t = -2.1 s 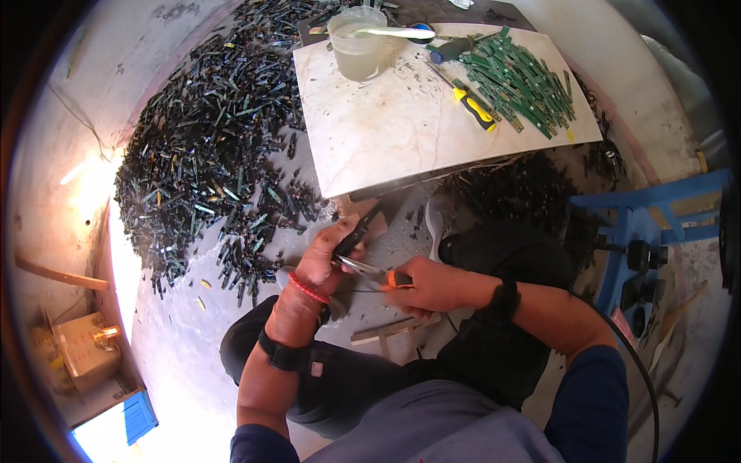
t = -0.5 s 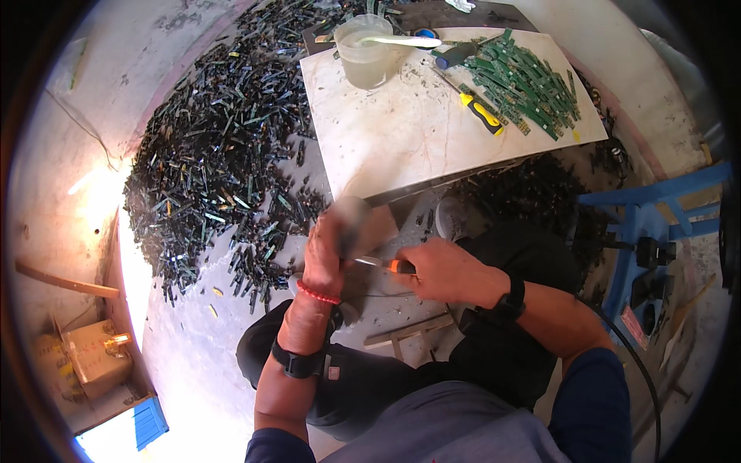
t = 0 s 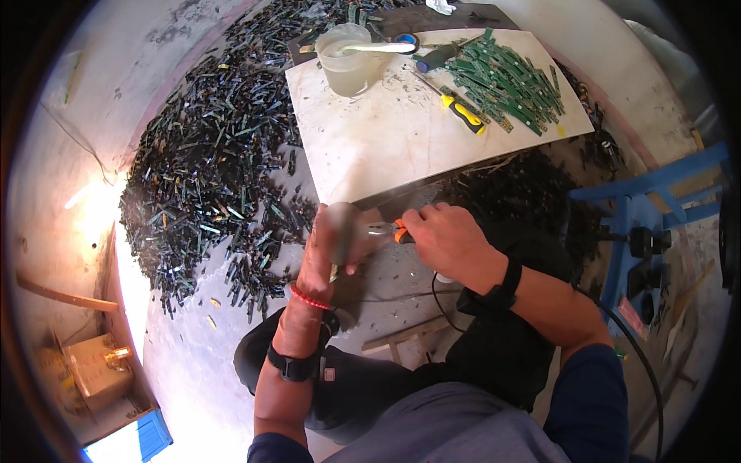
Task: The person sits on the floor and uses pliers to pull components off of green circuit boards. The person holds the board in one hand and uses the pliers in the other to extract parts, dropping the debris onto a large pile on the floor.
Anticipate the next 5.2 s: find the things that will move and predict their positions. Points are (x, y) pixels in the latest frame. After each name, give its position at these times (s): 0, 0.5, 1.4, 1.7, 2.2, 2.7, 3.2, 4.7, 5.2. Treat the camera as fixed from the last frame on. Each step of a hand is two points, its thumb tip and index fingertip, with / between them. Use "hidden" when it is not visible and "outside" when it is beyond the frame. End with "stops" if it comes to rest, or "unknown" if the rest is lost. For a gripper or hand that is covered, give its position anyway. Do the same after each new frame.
orange-handled needle-nose pliers: (401, 231) (410, 231) (392, 242) (377, 242) (386, 229) (387, 228) (372, 243) (380, 241) (379, 241)
narrow dark circuit board strip: (340, 243) (347, 259) (340, 227) (329, 226) (335, 227) (340, 217) (326, 223) (339, 222) (343, 222)
left hand: (338, 222)/(352, 211) (358, 230)/(366, 245) (323, 209)/(346, 247) (312, 208)/(335, 244) (315, 206)/(341, 237) (333, 208)/(348, 236) (309, 210)/(333, 244) (324, 208)/(348, 240) (331, 208)/(349, 238)
right hand: (421, 231)/(421, 225) (431, 230)/(429, 228) (390, 267)/(404, 276) (374, 263)/(387, 276) (398, 241)/(408, 233) (391, 242)/(404, 241) (369, 263)/(376, 276) (383, 249)/(385, 271) (381, 248)/(385, 271)

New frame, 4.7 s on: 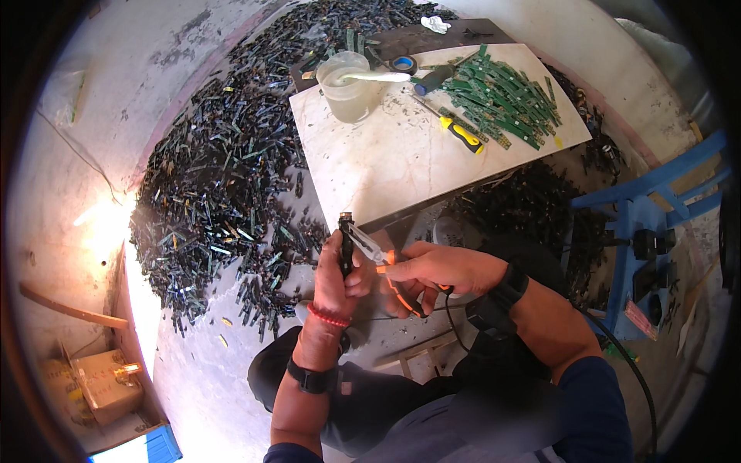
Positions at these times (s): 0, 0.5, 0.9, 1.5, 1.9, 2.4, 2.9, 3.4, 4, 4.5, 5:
orange-handled needle-nose pliers: (386, 263) (385, 262) (385, 262) (385, 260) (385, 262) (382, 261) (382, 259) (378, 259) (373, 260) (388, 262) (404, 271)
narrow dark circuit board strip: (346, 245) (350, 245) (348, 245) (346, 244) (348, 244) (350, 244) (351, 242) (349, 242) (347, 240) (350, 249) (357, 261)
left hand: (331, 232)/(355, 261) (337, 232)/(357, 260) (336, 232)/(356, 261) (335, 232)/(355, 261) (336, 233)/(355, 262) (338, 232)/(356, 259) (340, 230)/(356, 256) (337, 230)/(358, 253) (335, 230)/(363, 244) (332, 234)/(363, 260) (331, 241)/(367, 263)
right hand: (389, 270)/(391, 291) (386, 269)/(391, 290) (386, 269)/(391, 290) (385, 267)/(390, 290) (385, 266)/(390, 290) (381, 265)/(388, 288) (383, 264)/(386, 287) (389, 265)/(375, 284) (381, 266)/(368, 284) (393, 278)/(399, 287) (424, 280)/(420, 264)

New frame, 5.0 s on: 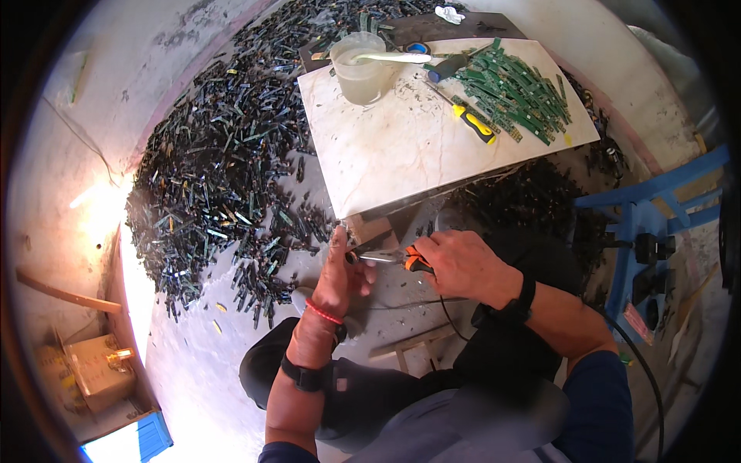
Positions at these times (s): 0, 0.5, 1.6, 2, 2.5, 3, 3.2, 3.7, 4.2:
orange-handled needle-nose pliers: (410, 259) (396, 281) (409, 275) (386, 294) (406, 261) (406, 243) (407, 243) (419, 246) (422, 249)
narrow dark circuit board strip: (361, 248) (360, 261) (374, 247) (345, 239) (361, 252) (356, 260) (360, 257) (367, 247) (366, 256)
left hand: (335, 226)/(371, 250) (350, 241)/(367, 263) (358, 231)/(376, 255) (332, 220)/(349, 236) (339, 227)/(358, 234) (355, 225)/(374, 234) (366, 232)/(373, 251) (375, 247)/(373, 271) (363, 241)/(372, 269)
right hand: (429, 270)/(426, 252) (406, 293)/(408, 287) (426, 285)/(425, 275) (390, 313)/(397, 325) (420, 275)/(423, 262) (427, 247)/(428, 243) (428, 248)/(428, 243) (437, 261)/(440, 247) (436, 265)/(437, 251)

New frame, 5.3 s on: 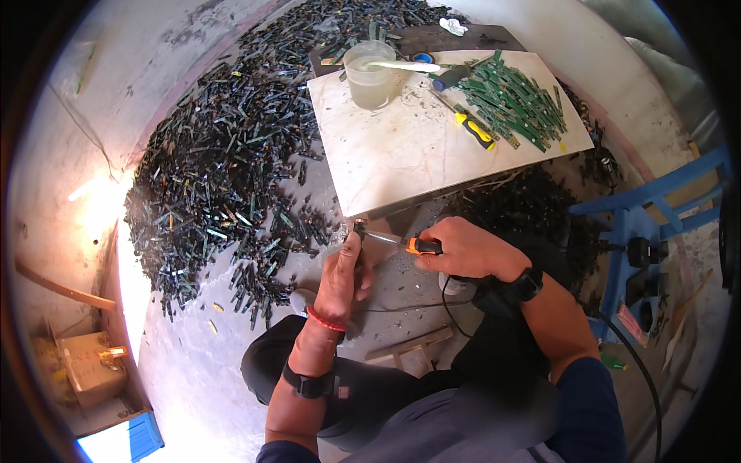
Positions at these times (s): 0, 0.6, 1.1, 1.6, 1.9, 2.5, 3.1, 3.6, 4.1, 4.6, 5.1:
orange-handled needle-nose pliers: (412, 245) (418, 248) (412, 252) (384, 255) (398, 258) (418, 255) (411, 275) (418, 273) (413, 287) (407, 289) (422, 276)
narrow dark circuit board strip: (358, 248) (361, 243) (357, 233) (339, 227) (347, 249) (367, 248) (372, 247) (372, 244) (382, 249) (368, 239) (352, 236)
left hand: (348, 233)/(365, 268) (348, 227)/(362, 266) (340, 222)/(356, 262) (320, 220)/(343, 257) (324, 229)/(354, 261) (351, 225)/(382, 254) (359, 238)/(380, 261) (373, 242)/(374, 263) (384, 245)/(383, 270) (356, 230)/(366, 263) (340, 226)/(357, 257)
right hand: (424, 262)/(432, 253) (423, 263)/(431, 276) (418, 260)/(417, 284) (392, 260)/(389, 290) (398, 276)/(410, 283) (432, 263)/(437, 252) (422, 291)/(426, 282) (438, 277)/(438, 271) (427, 304)/(436, 295) (415, 310)/(426, 319) (436, 296)/(426, 300)

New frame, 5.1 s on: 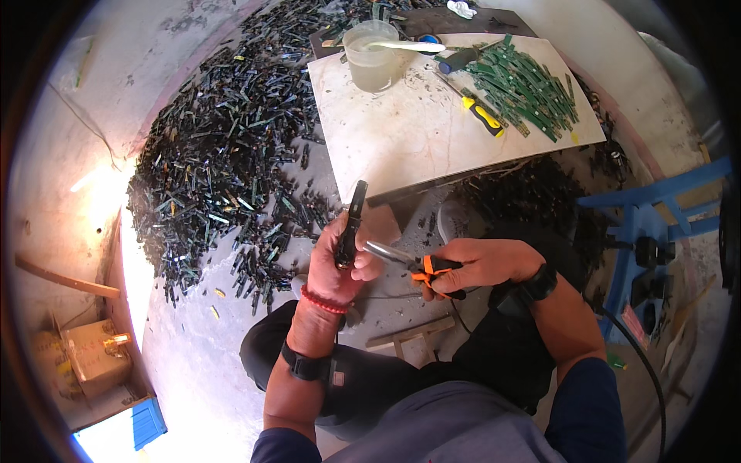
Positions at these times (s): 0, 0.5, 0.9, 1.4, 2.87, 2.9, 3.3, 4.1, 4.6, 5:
orange-handled needle-nose pliers: (423, 269) (421, 255) (416, 254) (413, 253) (416, 251) (417, 252) (424, 278) (430, 282) (449, 261) (443, 278)
narrow dark circuit board strip: (351, 225) (358, 226) (362, 226) (363, 227) (370, 228) (370, 229) (374, 257) (386, 251) (375, 248) (390, 274)
left hand: (339, 214)/(355, 246) (345, 214)/(363, 240) (351, 213)/(368, 240) (353, 214)/(369, 238) (362, 212)/(377, 237) (363, 212)/(378, 238) (373, 223)/(386, 255) (379, 225)/(395, 259) (363, 210)/(381, 247) (363, 246)/(390, 288)
right hand: (436, 290)/(427, 293) (443, 272)/(438, 255) (443, 257)/(437, 241) (435, 250)/(438, 244) (443, 251)/(443, 241) (444, 252)/(445, 244) (444, 289)/(449, 277) (444, 299)/(450, 289) (474, 267)/(475, 258) (468, 275)/(470, 268)

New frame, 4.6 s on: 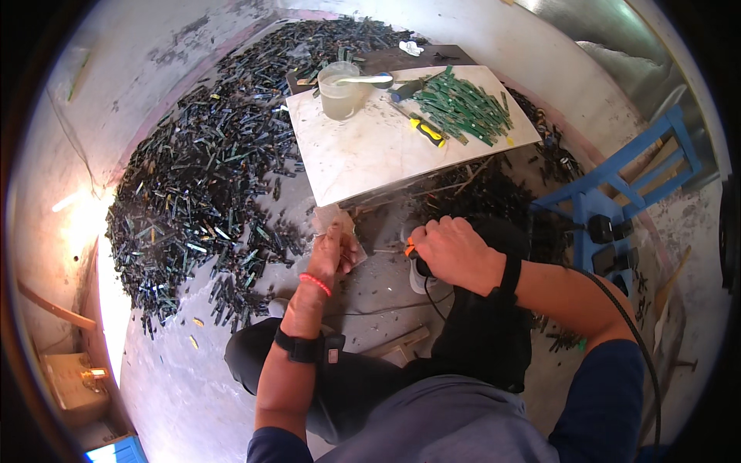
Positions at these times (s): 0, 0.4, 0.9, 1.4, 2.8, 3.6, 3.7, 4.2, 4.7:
orange-handled needle-nose pliers: (410, 248) (407, 266) (409, 297) (417, 302) (406, 308) (404, 307) (405, 309) (403, 308) (397, 311)
narrow dark circuit board strip: (346, 249) (361, 270) (377, 310) (389, 319) (358, 333) (364, 333) stops
left hand: (334, 215)/(351, 249) (335, 247)/(362, 285) (371, 303)/(388, 323) (386, 309)/(394, 325) (364, 336)/(370, 344) (367, 336)/(375, 345) (368, 335)/(377, 344) (375, 332)/(382, 340) (383, 331)/(384, 341)
right hand: (432, 250)/(432, 243) (429, 261)/(429, 253) (428, 288)/(429, 282) (433, 297)/(434, 290) (421, 318)/(421, 307) (421, 309)/(418, 300) (421, 308)/(418, 300) (419, 306)/(420, 301) (412, 309)/(413, 301)

